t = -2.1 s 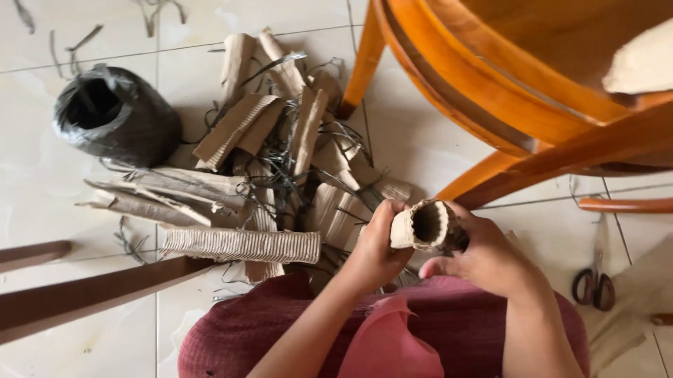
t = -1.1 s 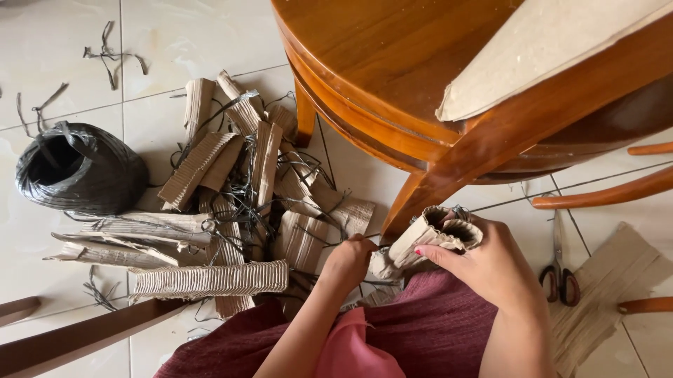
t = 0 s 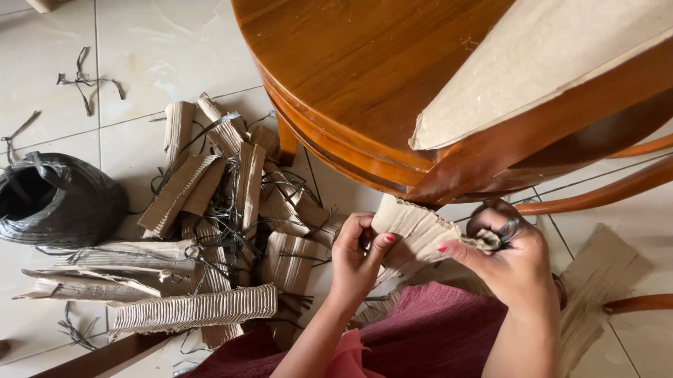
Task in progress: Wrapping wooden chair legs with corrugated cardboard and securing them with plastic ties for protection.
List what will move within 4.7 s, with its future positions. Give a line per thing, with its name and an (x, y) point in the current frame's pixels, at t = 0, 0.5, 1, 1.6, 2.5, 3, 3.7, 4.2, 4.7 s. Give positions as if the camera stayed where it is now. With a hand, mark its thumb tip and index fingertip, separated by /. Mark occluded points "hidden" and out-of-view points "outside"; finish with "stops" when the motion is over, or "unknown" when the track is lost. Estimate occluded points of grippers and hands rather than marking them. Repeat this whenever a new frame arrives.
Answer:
curled corrugated cardboard piece: (416, 234) (408, 236) (397, 263) (414, 260) (397, 261) (421, 236) (404, 229) (411, 228) (405, 214)
black plastic tie: (508, 229) (498, 217) (408, 304) (389, 300) (402, 293) (410, 289) (458, 292) (453, 252) (466, 261)
left hand: (393, 235)/(383, 227) (380, 228)/(371, 205) (355, 249)/(357, 206) (382, 255)/(387, 211) (401, 331)/(430, 329) (392, 266)/(413, 245) (393, 241)/(390, 226) (388, 226)/(384, 216) (409, 232)/(387, 200)
right hand: (444, 246)/(474, 247) (445, 223)/(465, 213) (421, 319)/(404, 273) (408, 266)/(436, 249) (425, 316)/(413, 285) (432, 282)/(419, 275) (454, 259)/(443, 254) (455, 231)/(448, 222) (450, 224)/(450, 216)

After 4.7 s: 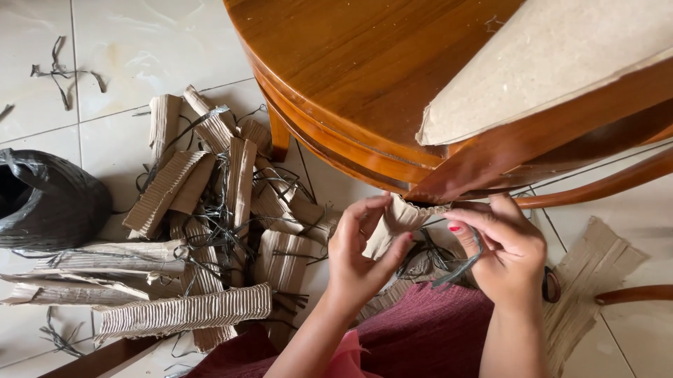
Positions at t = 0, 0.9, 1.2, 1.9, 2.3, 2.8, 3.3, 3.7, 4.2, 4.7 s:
curled corrugated cardboard piece: (405, 220) (412, 219) (402, 214) (388, 218) (395, 213) (388, 214) (389, 207) (389, 207) (412, 202) (408, 203)
black plastic tie: (467, 262) (451, 212) (450, 201) (360, 220) (391, 234) (396, 243) (396, 226) (416, 234) (417, 243) (396, 265)
left hand: (407, 233)/(384, 202) (415, 227)/(381, 206) (376, 202)/(390, 188) (385, 209)/(380, 197) (399, 231)/(403, 227) (397, 258)/(408, 251) (400, 262)/(405, 253) (410, 230)/(408, 224) (423, 236)/(427, 215) (428, 252)/(429, 221)
right hand: (450, 224)/(449, 216) (452, 203)/(447, 206) (444, 203)/(434, 203) (440, 215)/(446, 199) (434, 230)/(436, 221) (413, 218)/(416, 206) (397, 239)/(398, 235) (414, 242)/(417, 244) (408, 274)/(411, 270) (416, 253)/(418, 243)

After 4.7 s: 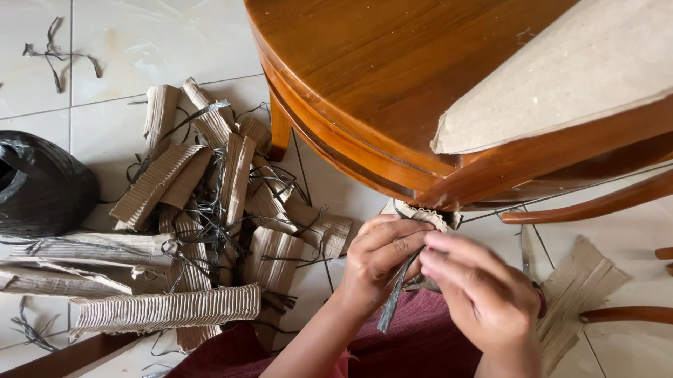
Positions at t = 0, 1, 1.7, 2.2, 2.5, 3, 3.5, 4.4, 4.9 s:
curled corrugated cardboard piece: (421, 217) (391, 212) stops
black plastic tie: (401, 278) (399, 218) (408, 221) (403, 224) (407, 229) (396, 227) (397, 228) (415, 224) (395, 217)
left hand: (434, 267)/(435, 236) (406, 220)/(403, 203) (416, 247)/(415, 242) (407, 244)/(412, 235) (411, 248)/(408, 241) (401, 247)/(401, 239) (406, 248)/(408, 237) (347, 231)/(362, 230) (317, 225)/(335, 218)
right hand: (422, 267)/(425, 258) (426, 233)/(417, 228) (431, 240)/(427, 234) (425, 240)/(425, 233) (417, 246)/(422, 232) (414, 259)/(419, 229) (413, 240)/(411, 232) (465, 221)/(464, 222) (458, 241)/(450, 240)

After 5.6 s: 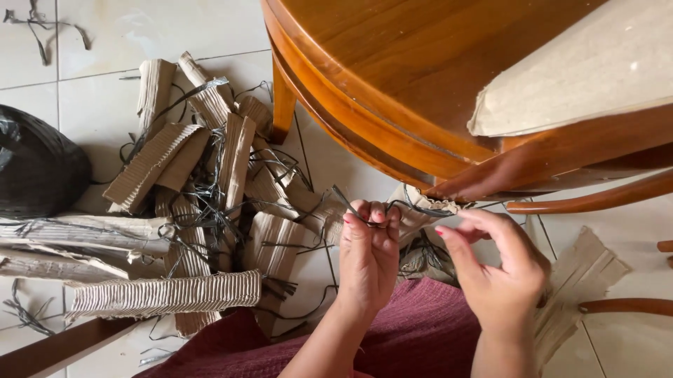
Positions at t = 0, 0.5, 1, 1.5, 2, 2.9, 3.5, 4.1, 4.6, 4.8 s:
black plastic tie: (405, 208) (415, 210) (416, 210) (449, 226) (465, 210) (445, 252) (435, 256) (409, 233) (435, 278) (437, 291)
left hand: (347, 218)/(366, 216) (393, 226)/(386, 209) (411, 214)/(404, 183) (403, 212)/(389, 180) (402, 206)/(399, 197) (442, 249)/(460, 242) (425, 240)/(440, 236) (430, 244)/(438, 239) (446, 261)/(468, 255) (438, 266)/(463, 255)
right hand: (441, 231)/(465, 212) (424, 220)/(450, 215) (453, 235)/(460, 238) (486, 240)/(484, 236) (474, 215)/(471, 199) (459, 311)/(462, 306) (498, 322)/(493, 328) (434, 232)/(453, 223) (423, 244)/(426, 233) (432, 252)/(431, 244)

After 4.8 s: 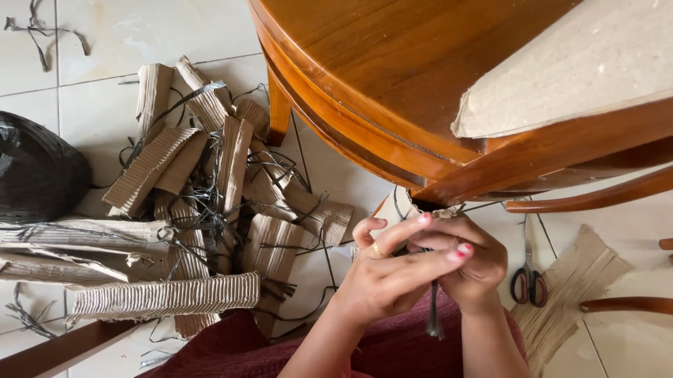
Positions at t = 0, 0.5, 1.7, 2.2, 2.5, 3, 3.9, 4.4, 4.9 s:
black plastic tie: (432, 289) (439, 230) (407, 213) (408, 226) (416, 236) (401, 233) (410, 214) (430, 222) (427, 232)
left hand: (432, 264)/(456, 252) (415, 225)/(423, 227) (413, 230)/(399, 217) (417, 245)/(416, 241) (419, 261)/(412, 259) (371, 202)/(381, 218) (399, 221)/(397, 211) (416, 226)/(417, 223) (414, 233)/(421, 223)
right hand: (427, 250)/(425, 242) (442, 247)/(438, 239) (433, 242)/(429, 228) (427, 253)/(423, 239) (427, 246)/(437, 240) (394, 272)/(405, 267) (440, 229)/(451, 230) (440, 250)/(450, 242) (407, 251)/(426, 251)

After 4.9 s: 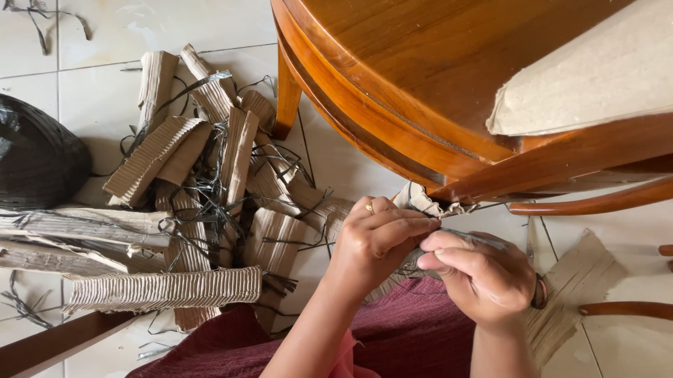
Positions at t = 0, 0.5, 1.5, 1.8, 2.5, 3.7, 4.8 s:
black plastic tie: (440, 233) (431, 229) (435, 238) (433, 230) (425, 226) (424, 231) (421, 234)
left hand: (425, 234)/(434, 224) (426, 238)/(433, 223) (414, 262)/(422, 222) (413, 261)/(424, 222) (425, 238)/(380, 187) (415, 246)/(397, 229) (408, 234)/(409, 234)
right hand: (418, 252)/(438, 253) (443, 231)/(448, 222) (443, 243)/(441, 230) (433, 237)/(432, 227) (432, 238)/(430, 224) (436, 236)/(438, 227) (433, 238)/(437, 232)

